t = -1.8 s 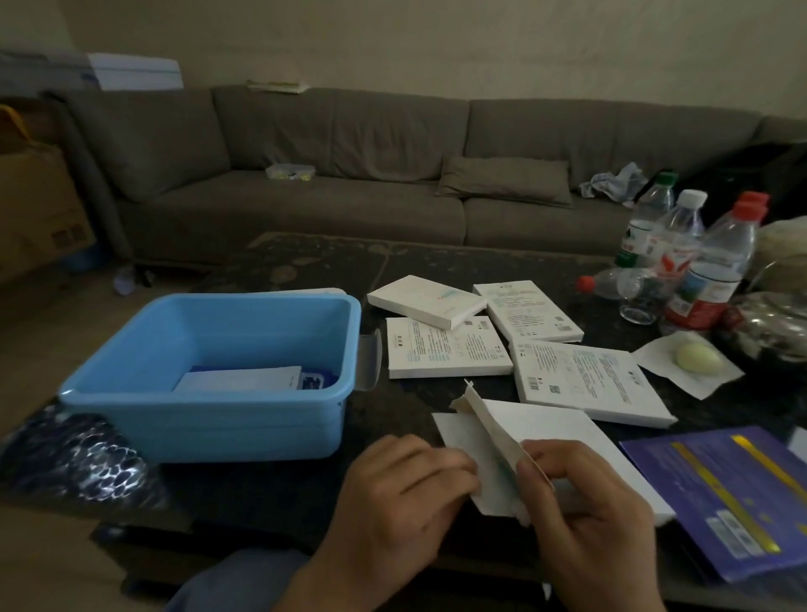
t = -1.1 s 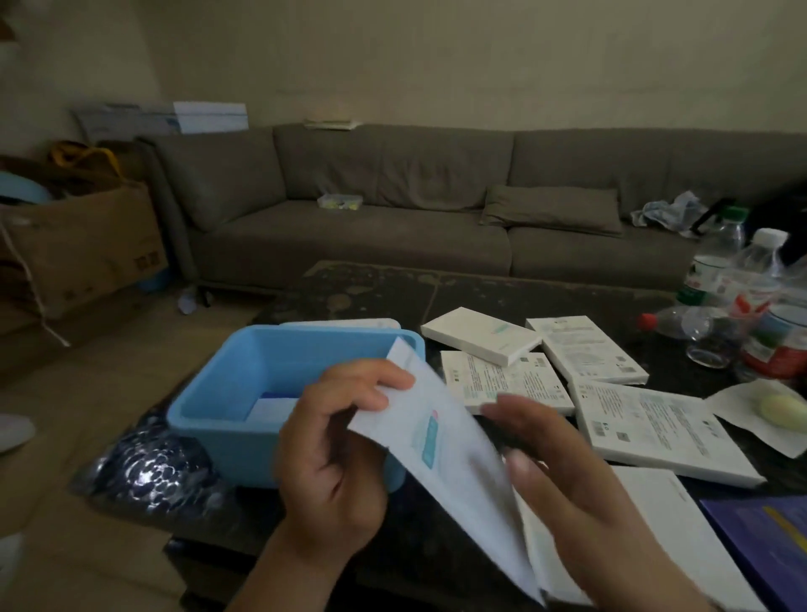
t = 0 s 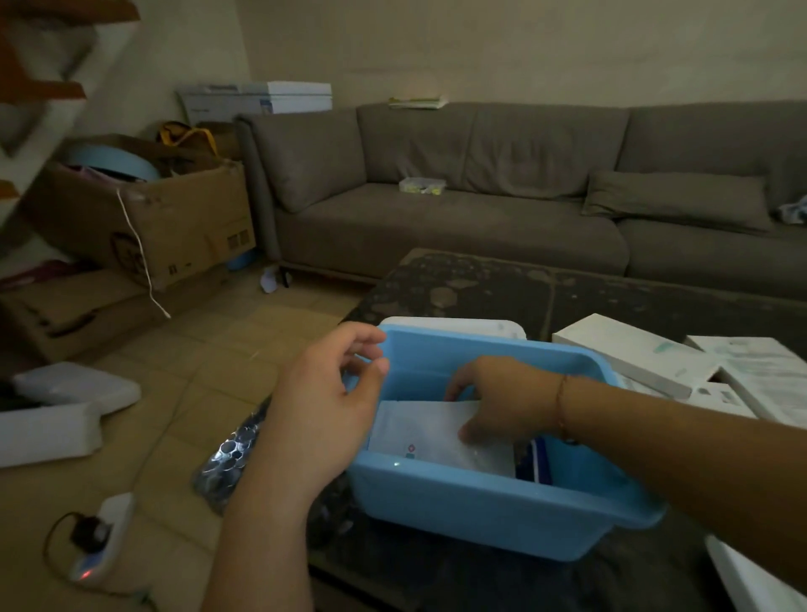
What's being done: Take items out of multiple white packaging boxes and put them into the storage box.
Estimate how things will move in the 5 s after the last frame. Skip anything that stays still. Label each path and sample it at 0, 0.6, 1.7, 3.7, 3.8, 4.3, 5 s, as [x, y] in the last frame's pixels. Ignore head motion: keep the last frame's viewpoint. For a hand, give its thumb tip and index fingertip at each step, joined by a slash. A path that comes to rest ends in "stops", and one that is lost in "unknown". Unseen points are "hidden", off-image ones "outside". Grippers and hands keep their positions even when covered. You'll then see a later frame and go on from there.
white packaging box: [763, 583] [763, 583] outside hidden outside stops
white sachet with teal label: [441, 439] [417, 431] [377, 411] [377, 411] hidden hidden hidden
white sachet with teal label: hidden hidden hidden [793, 611] [697, 508] [457, 405] [419, 425]
left hand: [394, 354]/[394, 323] [426, 486]/[400, 340] outside outside/[699, 472] [645, 420]/[640, 428] [369, 355]/[374, 329] [373, 350]/[382, 334]
right hand: [451, 429]/[439, 401] [459, 462]/[424, 414] outside outside/[711, 564] [691, 475]/[639, 443] [473, 367]/[455, 359] [435, 443]/[433, 412]

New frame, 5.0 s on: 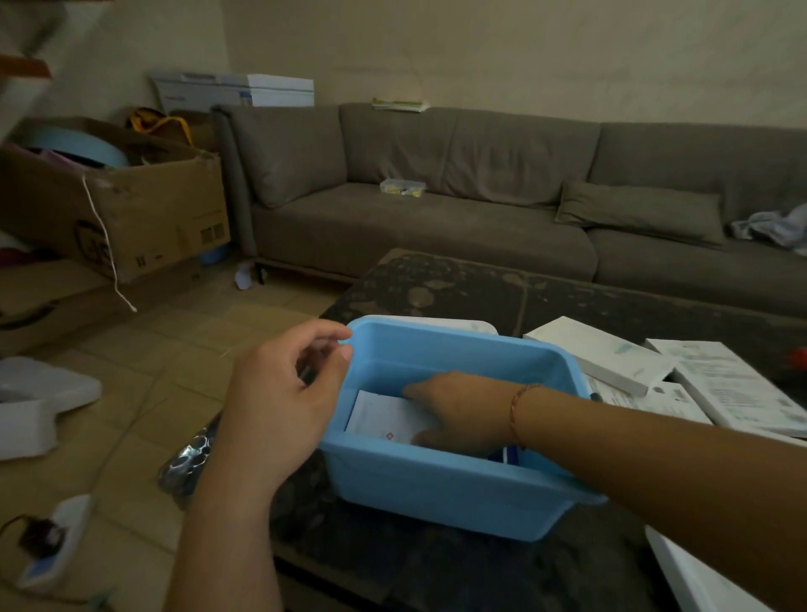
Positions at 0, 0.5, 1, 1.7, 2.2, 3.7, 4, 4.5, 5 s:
white packaging box: [706, 580] [706, 580] outside outside outside outside outside outside outside
white sachet with teal label: [393, 419] [414, 416] stops
left hand: [350, 344]/[359, 328] [405, 325]/[413, 311] [750, 611]/outside outside outside outside outside outside outside
right hand: [408, 436]/[407, 408] [523, 374]/[502, 337] outside outside unknown

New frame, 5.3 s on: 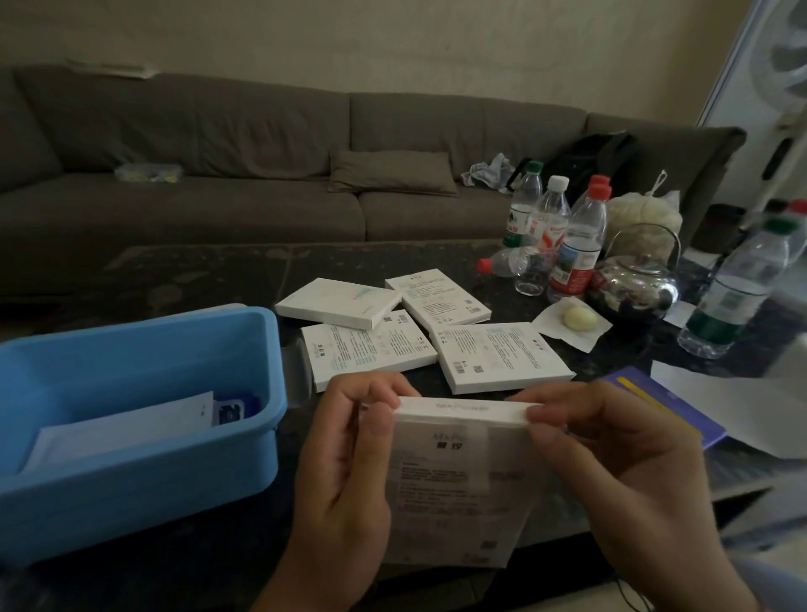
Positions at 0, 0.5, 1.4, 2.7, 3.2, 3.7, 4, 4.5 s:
white packaging box: [454, 486] [454, 490] [444, 495] [619, 363] [664, 406] [647, 401] stops
white packaging box: [501, 356] [501, 356] [501, 356] [501, 356] [512, 351] [501, 298] [487, 345] [429, 332]
left hand: [387, 402]/[414, 399] [393, 404]/[417, 407] [394, 407]/[411, 405] [457, 362]/[420, 293] [509, 390]/[501, 338] [461, 295]/[463, 297] [426, 331]/[428, 315] [479, 354]/[420, 308]
right hand: [525, 414]/[529, 418] [517, 363]/[465, 393] [455, 464]/[453, 460] [648, 408]/[625, 361] [661, 432]/[618, 407] [547, 318]/[577, 261] [486, 333]/[506, 276] [425, 431]/[408, 355]

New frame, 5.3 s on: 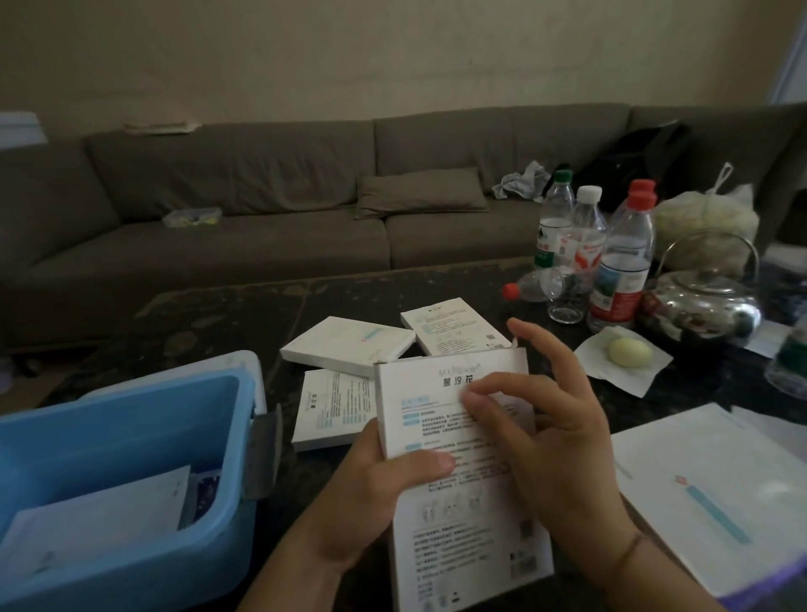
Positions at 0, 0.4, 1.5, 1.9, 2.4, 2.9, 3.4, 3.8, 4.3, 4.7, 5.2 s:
white packaging box: [463, 480] [450, 481] [458, 541] [465, 546] [471, 546] [474, 606] outside [416, 611] [428, 585] [429, 568] [362, 597]
left hand: [454, 456]/[481, 420] [463, 464]/[480, 417] [464, 436]/[447, 396] [464, 442]/[479, 409] [439, 459]/[463, 466] [373, 497]/[460, 521] [380, 540]/[345, 548] outside outside outside unknown
right hand: [465, 405]/[460, 394] [480, 391]/[471, 391] [522, 405]/[489, 388] [523, 430]/[513, 439] [514, 395]/[501, 405] [598, 577]/[567, 469] outside/[416, 599] outside outside outside outside

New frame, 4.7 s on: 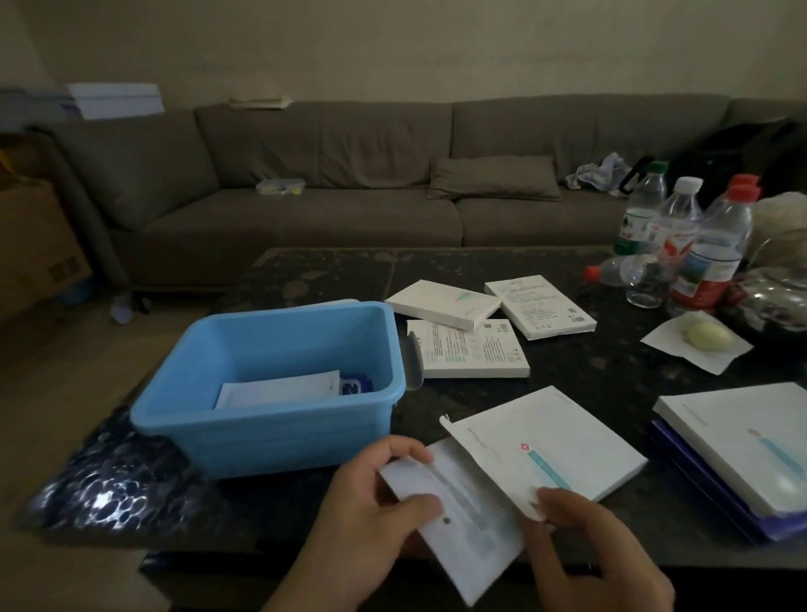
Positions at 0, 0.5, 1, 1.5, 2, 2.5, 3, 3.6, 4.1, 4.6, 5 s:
white packaging box: [545, 448] [491, 462] [491, 462] [491, 462] [491, 462] [491, 462] [541, 440] [538, 429] [544, 433] [535, 455] [535, 455]
white sachet with teal label: [460, 517] [336, 378] [294, 354] [265, 395] [273, 393] stops
white sachet with teal label: hidden hidden hidden hidden hidden hidden hidden hidden [496, 473] [434, 488] [343, 426]
left hand: [441, 509]/[437, 476] [229, 365]/[297, 337] [146, 324]/[156, 339] [150, 329]/[158, 339] [149, 321]/[152, 332] [409, 453]/[400, 490] [486, 529]/[485, 518] [525, 516]/[544, 461] [496, 486]/[502, 485] [371, 386]/[376, 367] [277, 354]/[285, 350]
right hand: [500, 536]/[515, 503] [400, 390]/[371, 363] [279, 321]/[271, 322] [264, 398]/[268, 379] [254, 388]/[230, 355] [507, 574]/[505, 544] [513, 499]/[513, 507] [551, 451]/[537, 465] [556, 448]/[545, 462] [490, 481]/[473, 428] [409, 400]/[382, 372]

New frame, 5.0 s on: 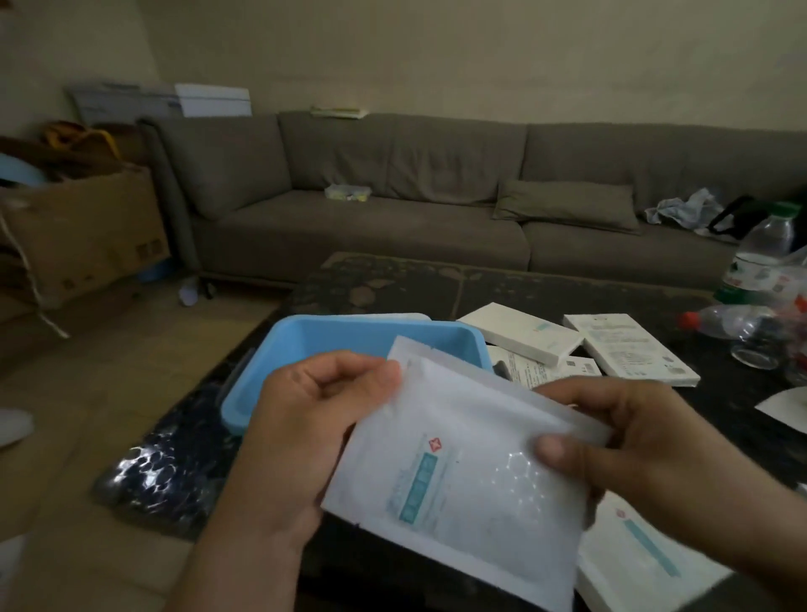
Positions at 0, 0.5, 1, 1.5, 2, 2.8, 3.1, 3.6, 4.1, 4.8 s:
white packaging box: [643, 555] [643, 555] [643, 555] [643, 555] [643, 555] [634, 487] [630, 487] [636, 489] [626, 528] [626, 528]
white sachet with teal label: [467, 473] [378, 347] [347, 398] [331, 404] [355, 403] [355, 403] [355, 403] [355, 403] [355, 403] hidden
white sachet with teal label: hidden hidden hidden hidden hidden hidden hidden [643, 548] [610, 594] [398, 390]
left hand: [406, 380]/[406, 374] [210, 313]/[239, 316] [168, 334]/[187, 332] [158, 336]/[180, 334] [235, 356]/[265, 363] [606, 591]/[633, 543] [656, 576]/[685, 532] [631, 562]/[652, 557] [545, 432]/[553, 416] [298, 305]/[297, 294]
right hand: [549, 457]/[508, 415] [426, 317]/[409, 315] [358, 389]/[357, 375] [363, 431]/[337, 392] [520, 405]/[511, 389] [681, 550]/[655, 538] [706, 539]/[679, 526] [730, 544]/[702, 540] outside/[603, 571] [465, 357]/[442, 330]

